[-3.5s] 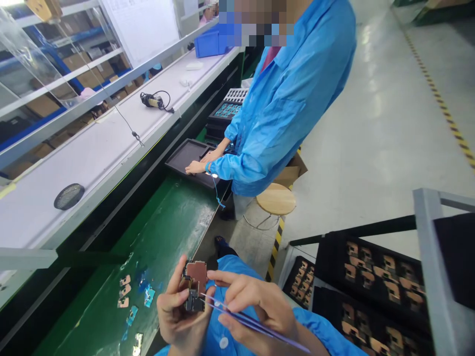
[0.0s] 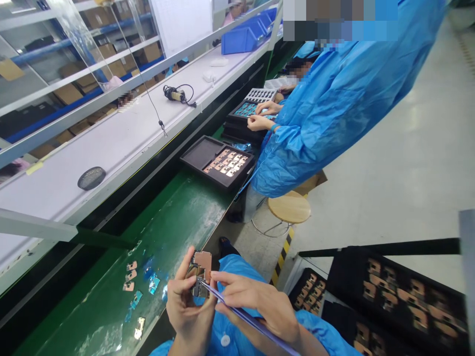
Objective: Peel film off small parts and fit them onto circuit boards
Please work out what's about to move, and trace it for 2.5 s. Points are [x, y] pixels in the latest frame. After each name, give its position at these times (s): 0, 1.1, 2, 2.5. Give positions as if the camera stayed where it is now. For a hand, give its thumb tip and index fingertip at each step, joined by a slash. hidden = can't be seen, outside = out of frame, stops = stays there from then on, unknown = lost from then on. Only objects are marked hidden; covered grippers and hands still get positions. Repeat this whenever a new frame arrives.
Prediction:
circuit board with copper foil: [201, 273] [206, 276] [209, 278] [209, 279]
purple tweezers: [246, 316] [254, 320] [263, 324] [261, 326]
left hand: [213, 282]/[197, 283] [220, 288]/[200, 288] [221, 287]/[205, 288] [222, 290]/[204, 290]
right hand: [222, 310]/[223, 309] [229, 310]/[229, 313] [235, 313]/[236, 319] [234, 313]/[236, 317]

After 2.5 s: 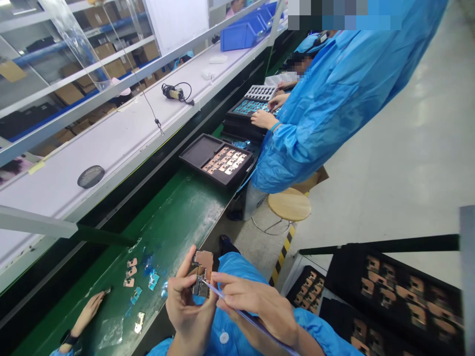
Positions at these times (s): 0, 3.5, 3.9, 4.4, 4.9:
circuit board with copper foil: [202, 273] hidden [180, 184] [171, 188] [160, 192]
purple tweezers: [247, 316] [213, 180] [197, 198] [193, 204] [185, 204]
right hand: [223, 304]/[224, 307] [206, 183]/[206, 174] [198, 198]/[195, 197] [193, 203]/[188, 204] [190, 207]/[183, 204]

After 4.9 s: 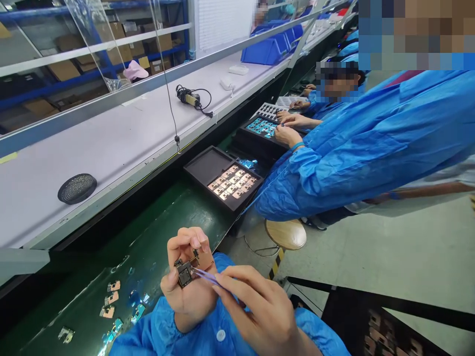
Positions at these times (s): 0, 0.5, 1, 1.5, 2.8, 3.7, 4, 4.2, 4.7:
circuit board with copper foil: [186, 270] [182, 275] [183, 277] [185, 281] [184, 289] [172, 299] [174, 304] [177, 307] [175, 310]
purple tweezers: [215, 282] [206, 283] [207, 284] [209, 282] [210, 292] [205, 302] [205, 305] [206, 306] [214, 304]
left hand: [174, 270]/[190, 246] [169, 276]/[188, 252] [173, 277]/[189, 253] [175, 281]/[192, 256] [172, 284]/[191, 257] [163, 298]/[180, 268] [164, 305]/[180, 273] [167, 304]/[183, 275] [162, 305]/[179, 275]
right hand: [222, 286]/[214, 283] [221, 288]/[214, 286] [223, 288]/[213, 287] [226, 290]/[216, 288] [224, 294]/[215, 294] [212, 301]/[207, 299] [215, 306]/[210, 308] [218, 307]/[213, 310] [227, 304]/[220, 306]

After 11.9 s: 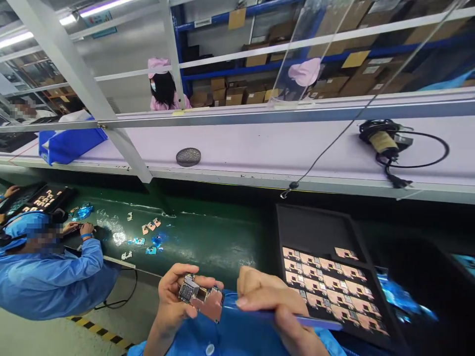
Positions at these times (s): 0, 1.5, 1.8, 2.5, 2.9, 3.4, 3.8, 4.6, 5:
circuit board with copper foil: [201, 298] [232, 320] [236, 320] [232, 312] [234, 306] [234, 298] [234, 296] [212, 262] [204, 260]
purple tweezers: [282, 316] [265, 309] [270, 311] [278, 326] [271, 303] [261, 293] [268, 296] [252, 269] [244, 267]
left hand: [190, 320]/[194, 271] [216, 319]/[230, 287] [219, 313]/[235, 287] [218, 309]/[233, 278] [221, 294]/[234, 273] [224, 282]/[239, 272] [220, 276]/[234, 264] [221, 263]/[214, 244] [212, 260]/[204, 246]
right hand: [281, 320]/[238, 309] [255, 322]/[259, 315] [270, 331]/[264, 317] [257, 338]/[259, 325] [252, 307]/[258, 309] [254, 293]/[256, 298] [268, 303]/[267, 306] [241, 259]/[247, 273] [231, 256]/[236, 269]

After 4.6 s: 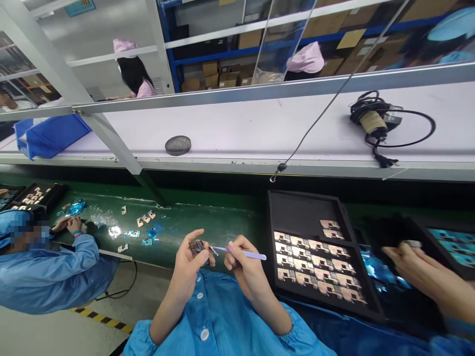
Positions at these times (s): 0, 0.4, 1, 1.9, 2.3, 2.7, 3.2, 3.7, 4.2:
circuit board with copper foil: [200, 248] [194, 247] [167, 241] [148, 222] [150, 225] [153, 244] [165, 265] [172, 283] [168, 288]
purple tweezers: [240, 252] [233, 251] [205, 240] [194, 235] [190, 221] [190, 253] [199, 278] [200, 285] [195, 291]
left hand: [209, 249]/[203, 231] [201, 247]/[194, 234] [176, 237]/[171, 231] [148, 216]/[149, 217] [140, 222]/[145, 214] [144, 239]/[142, 233] [148, 255]/[153, 257] [150, 276]/[159, 255] [147, 276]/[155, 260]
right hand: [228, 243]/[235, 256] [219, 242]/[225, 254] [197, 232]/[198, 244] [189, 227]/[190, 236] [189, 227]/[193, 217] [184, 255]/[182, 243] [205, 281]/[201, 276] [211, 290]/[206, 285] [209, 298]/[204, 295]

